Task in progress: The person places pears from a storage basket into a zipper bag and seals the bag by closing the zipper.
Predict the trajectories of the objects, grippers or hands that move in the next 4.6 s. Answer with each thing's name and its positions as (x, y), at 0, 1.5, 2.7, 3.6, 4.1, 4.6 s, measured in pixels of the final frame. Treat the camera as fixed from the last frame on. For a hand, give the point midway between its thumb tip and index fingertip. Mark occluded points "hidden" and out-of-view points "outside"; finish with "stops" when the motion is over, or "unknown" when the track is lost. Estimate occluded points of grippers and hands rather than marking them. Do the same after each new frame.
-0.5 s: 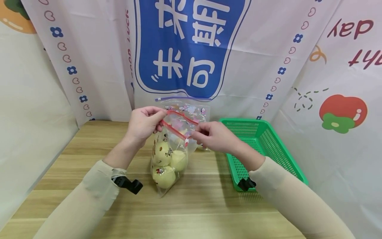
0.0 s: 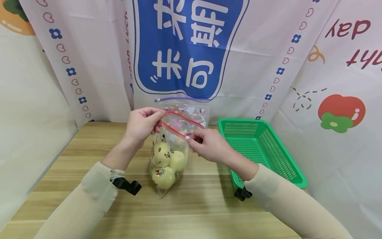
clear Mickey zipper bag with red seal, holding pears: (170, 153) (200, 161) (197, 156) (184, 158) stops
left hand: (160, 114) (145, 113) (170, 132) (138, 137) (145, 137) (148, 135)
right hand: (185, 144) (217, 135) (226, 136) (224, 135) (220, 137) (224, 139)

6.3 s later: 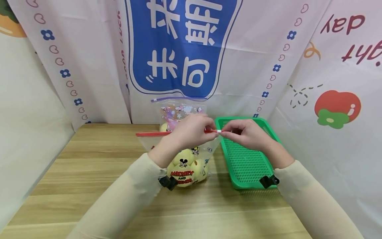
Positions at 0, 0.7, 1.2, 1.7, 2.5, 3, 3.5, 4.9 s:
left hand: (210, 134) (215, 136) (205, 135) (187, 135) (153, 133) (141, 132) (138, 139) unknown

